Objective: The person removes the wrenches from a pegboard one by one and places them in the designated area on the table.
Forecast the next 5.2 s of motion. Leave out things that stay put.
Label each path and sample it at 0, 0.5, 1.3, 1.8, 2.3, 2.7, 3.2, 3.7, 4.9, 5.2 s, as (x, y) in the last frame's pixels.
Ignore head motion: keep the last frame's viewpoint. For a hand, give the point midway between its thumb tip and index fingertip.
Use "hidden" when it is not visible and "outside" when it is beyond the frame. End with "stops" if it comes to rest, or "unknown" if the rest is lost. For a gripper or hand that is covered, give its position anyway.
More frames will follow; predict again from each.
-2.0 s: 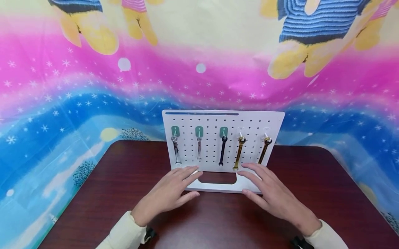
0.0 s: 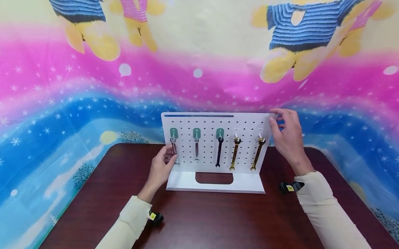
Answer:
large silver wrench: (175, 151) (174, 153) (174, 158) (174, 162) (173, 163) (170, 162) (156, 168) (155, 176) (159, 184) (160, 185)
left hand: (178, 152) (178, 154) (177, 157) (177, 160) (176, 158) (173, 156) (160, 162) (158, 172) (163, 179) (164, 180)

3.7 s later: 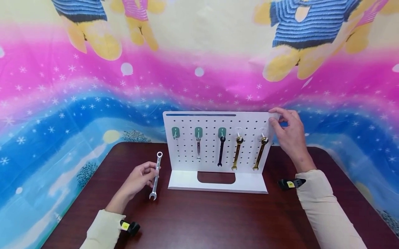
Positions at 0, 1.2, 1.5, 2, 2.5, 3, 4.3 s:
large silver wrench: (156, 176) (161, 183) stops
left hand: (160, 171) (165, 178) (166, 179) (166, 179) (169, 174) (181, 163) (202, 151)

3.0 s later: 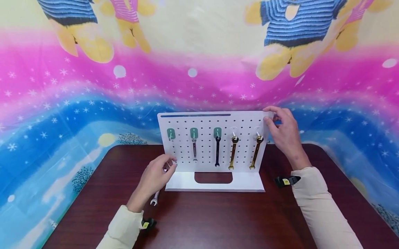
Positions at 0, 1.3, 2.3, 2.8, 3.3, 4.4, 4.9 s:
small silver wrench: (195, 150) (194, 151) (194, 156) (195, 157) (190, 160) (159, 177) (150, 183)
left hand: (178, 164) (198, 151) (197, 150) (197, 149) (192, 152) (164, 170) (155, 176)

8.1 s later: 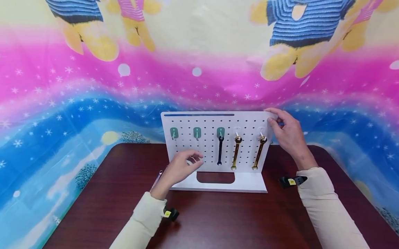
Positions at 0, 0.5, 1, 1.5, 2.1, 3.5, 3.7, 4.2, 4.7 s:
purple wrench: (220, 151) (220, 151) (221, 152) (221, 155) (223, 157) (227, 157) (224, 157) (207, 164) (184, 172)
left hand: (205, 161) (222, 153) (224, 154) (225, 159) (227, 154) (229, 152) (227, 151) (209, 157) (187, 166)

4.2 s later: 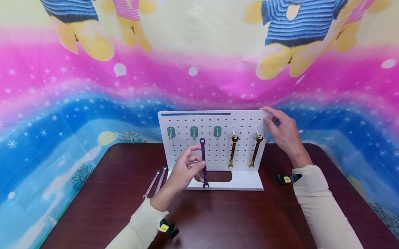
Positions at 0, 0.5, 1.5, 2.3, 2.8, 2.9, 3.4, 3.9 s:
purple wrench: (204, 163) (181, 171) (153, 181) (143, 185) stops
left hand: (206, 156) (185, 165) (158, 175) (148, 180) stops

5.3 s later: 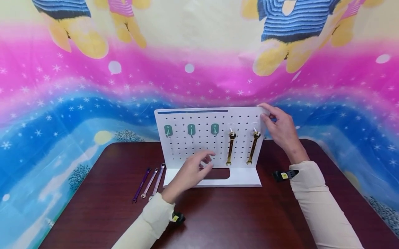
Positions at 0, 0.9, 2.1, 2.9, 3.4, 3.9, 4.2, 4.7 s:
gold wrench: (231, 149) (233, 150) (235, 156) (238, 158) (239, 158) (231, 163) (223, 167) (205, 174)
left hand: (216, 161) (235, 151) (239, 155) (241, 153) (242, 153) (236, 158) (228, 161) (210, 168)

